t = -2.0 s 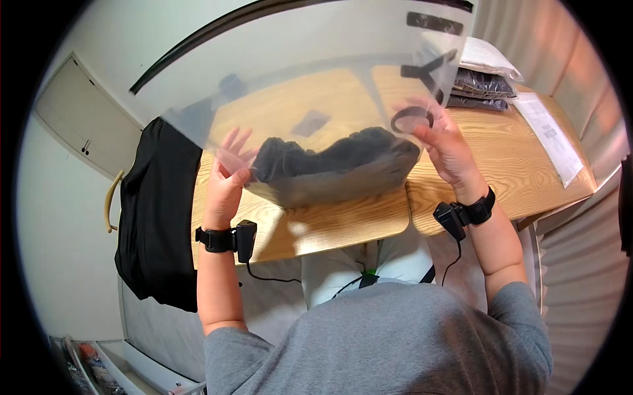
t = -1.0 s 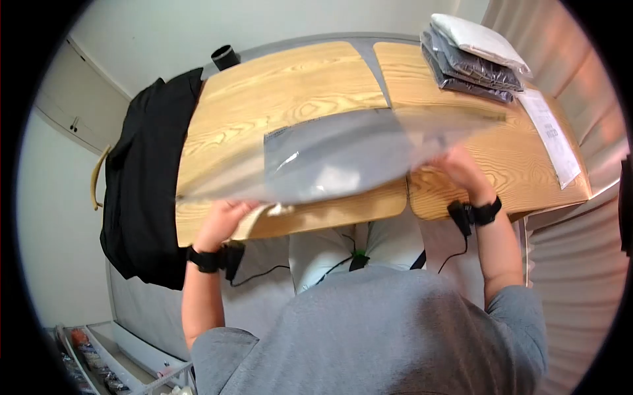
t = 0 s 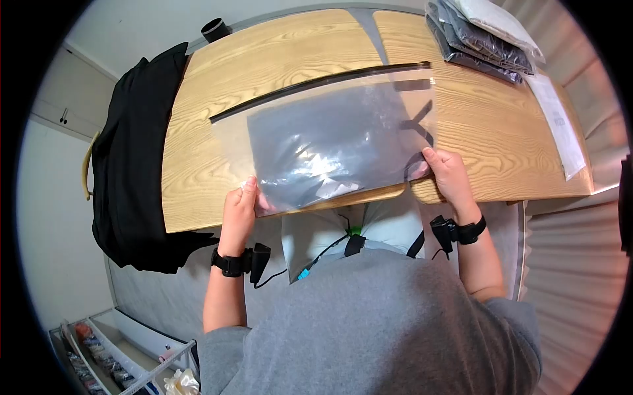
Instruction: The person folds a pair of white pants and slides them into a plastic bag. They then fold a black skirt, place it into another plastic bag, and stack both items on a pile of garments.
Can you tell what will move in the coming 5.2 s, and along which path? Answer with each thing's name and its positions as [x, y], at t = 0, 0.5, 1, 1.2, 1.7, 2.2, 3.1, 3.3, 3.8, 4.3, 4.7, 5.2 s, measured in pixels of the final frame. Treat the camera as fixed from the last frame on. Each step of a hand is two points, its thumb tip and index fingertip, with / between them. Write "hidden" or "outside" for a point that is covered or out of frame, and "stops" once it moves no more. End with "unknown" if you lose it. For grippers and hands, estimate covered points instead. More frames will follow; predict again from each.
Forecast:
black skirt in clear plastic zip bag: [328, 143] [333, 147] [322, 147] [322, 147] [322, 143] [321, 142] [321, 149] [319, 148] [322, 143] [326, 145] [327, 151] [324, 125]
left hand: [250, 174]/[266, 205] [251, 169]/[261, 200] [224, 169]/[212, 161] [311, 163]/[315, 125] [320, 169]/[318, 124] [320, 173]/[320, 130] [312, 190]/[309, 144] [313, 185]/[304, 136] [314, 184]/[309, 138] [285, 210]/[282, 163] [269, 211]/[266, 175] [205, 139]/[202, 155]
right hand: [424, 147]/[419, 169] [451, 144]/[448, 148] [329, 149]/[325, 116] [328, 150]/[325, 118] [334, 148]/[328, 117] [333, 151]/[329, 122] [314, 172]/[313, 145] [313, 167]/[310, 136] [315, 164]/[312, 136] [398, 162]/[398, 137] [405, 160]/[410, 139] [428, 118]/[422, 92]

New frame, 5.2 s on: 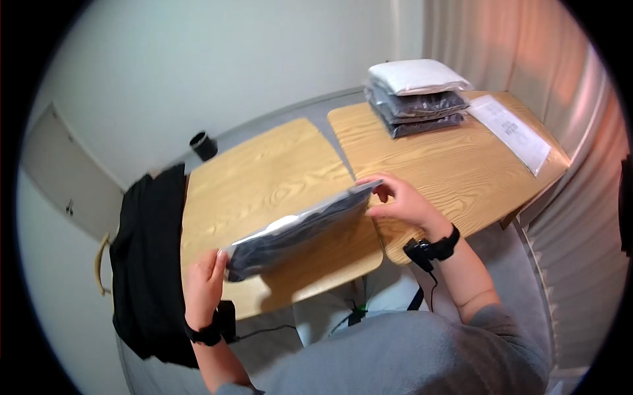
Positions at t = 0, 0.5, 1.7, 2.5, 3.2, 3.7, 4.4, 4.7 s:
black skirt in clear plastic zip bag: [300, 231] [291, 229] [310, 233] [312, 236] [311, 229] [316, 222] [364, 163] [411, 51]
left hand: [223, 250]/[221, 262] [260, 270]/[250, 255] [312, 265]/[301, 235] [303, 262]/[295, 233] [277, 264]/[271, 263] [275, 256]/[277, 254] [281, 271]/[290, 277] [300, 277]/[296, 282]
right hand: [368, 204]/[362, 185] [353, 219]/[347, 199] [317, 246]/[309, 227] [319, 247]/[311, 227] [335, 257]/[319, 239] [347, 240]/[344, 252] [395, 152]/[386, 145] [433, 46]/[429, 44]

